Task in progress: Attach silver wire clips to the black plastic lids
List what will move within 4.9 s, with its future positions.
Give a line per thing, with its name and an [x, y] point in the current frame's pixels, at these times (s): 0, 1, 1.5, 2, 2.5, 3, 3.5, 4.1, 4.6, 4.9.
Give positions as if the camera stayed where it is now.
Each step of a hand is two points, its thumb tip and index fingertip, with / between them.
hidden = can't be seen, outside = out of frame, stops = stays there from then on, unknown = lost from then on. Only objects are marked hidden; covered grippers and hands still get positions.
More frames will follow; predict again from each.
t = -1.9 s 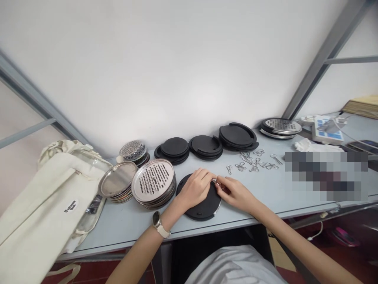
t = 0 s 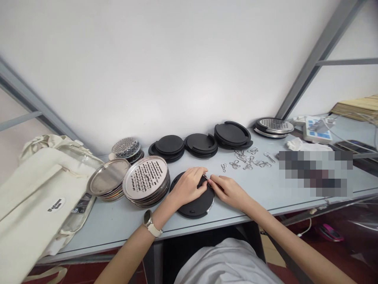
left hand: [206, 182]/[209, 175] [203, 180]/[205, 168] [204, 183]/[209, 174] [206, 182]/[210, 179] [206, 182]/[210, 175] [205, 182]/[212, 171] [206, 182]/[211, 172] [205, 181]/[210, 164] stops

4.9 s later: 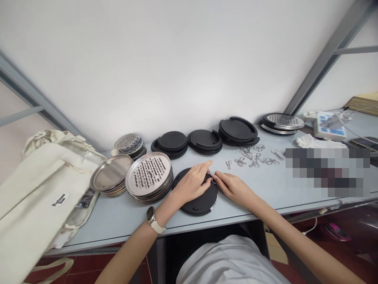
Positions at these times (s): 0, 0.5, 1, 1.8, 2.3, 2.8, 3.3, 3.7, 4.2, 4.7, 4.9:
left hand: [209, 179]/[215, 163] [209, 178]/[215, 166] [209, 177]/[214, 172] [210, 177]/[215, 173] [210, 178]/[215, 172] [210, 180]/[217, 170] [211, 181]/[218, 171] [211, 181]/[218, 172] [209, 178]/[218, 172] [206, 176]/[215, 173] [211, 177]/[216, 176]
right hand: [215, 178]/[218, 186] [215, 178]/[218, 185] [214, 177]/[215, 183] [214, 179]/[214, 184] [214, 180]/[216, 186] [216, 180]/[219, 187] [217, 180]/[221, 188] [217, 180]/[222, 188] [216, 182]/[220, 189] [215, 179]/[211, 180] [216, 178]/[212, 179]

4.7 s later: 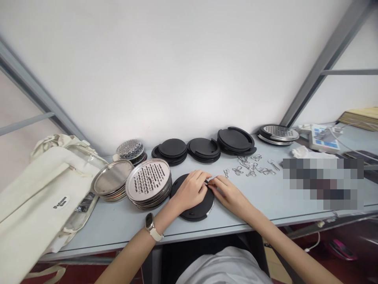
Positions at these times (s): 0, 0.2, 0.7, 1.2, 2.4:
round black plastic lid with metal grater insert: [193, 197] [193, 197] [207, 200] stops
left hand: [204, 184]/[212, 181] [208, 184]/[214, 183] [224, 183]/[232, 184] [218, 181]/[226, 181] [190, 217]/[195, 199]
right hand: [212, 187]/[209, 188] [214, 186]/[209, 187] [230, 200]/[224, 187] [218, 227]/[223, 182] [219, 229]/[217, 180]

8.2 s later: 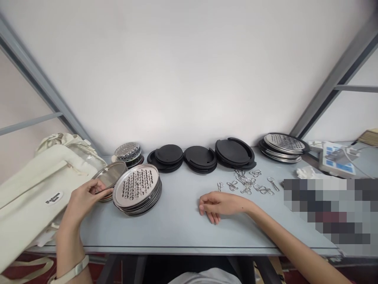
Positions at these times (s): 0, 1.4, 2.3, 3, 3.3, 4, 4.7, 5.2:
plain round steel plate: [110, 177] [193, 207] [194, 207] [194, 206] [193, 207] [193, 204] [191, 204] [190, 205]
small perforated steel grater disc: [127, 151] [127, 151] [128, 150] [192, 207] [195, 208] [194, 204] [190, 204] [189, 204]
left hand: [113, 188]/[103, 192] [148, 188]/[153, 185] [130, 153]/[130, 150] [189, 224]/[192, 232] [195, 231]/[195, 230] [184, 231]/[190, 227] [181, 232]/[190, 227] [181, 231]/[185, 231]
right hand: [201, 209]/[206, 216] [204, 177]/[205, 185] [201, 185]/[203, 194] [205, 178]/[205, 182] [203, 183]/[202, 185] [200, 189]/[199, 188] [189, 203]/[191, 195] [201, 214]/[192, 185]

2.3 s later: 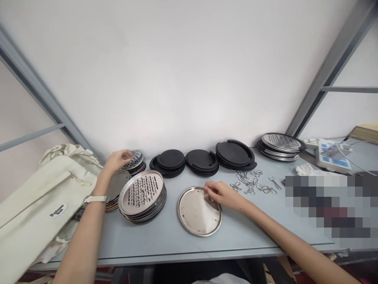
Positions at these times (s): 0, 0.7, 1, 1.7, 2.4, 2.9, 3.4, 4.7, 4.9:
small perforated steel grater disc: [131, 158] [199, 211] [202, 212] [200, 208] [196, 208] [195, 209] [194, 214] [193, 211] [192, 210]
left hand: [133, 160]/[132, 158] [198, 228]/[201, 236] [203, 235]/[203, 235] [193, 236]/[198, 231] [189, 237]/[198, 232] [189, 237]/[194, 236] [189, 234]/[187, 207] [195, 230]/[183, 197] [193, 228]/[182, 197]
right hand: [205, 188]/[208, 197] [209, 181]/[209, 185] [207, 187]/[207, 189] [204, 193]/[204, 192] [195, 207]/[196, 199] [208, 218]/[197, 189] [209, 235]/[192, 190] [205, 233]/[191, 189] [204, 231]/[190, 188]

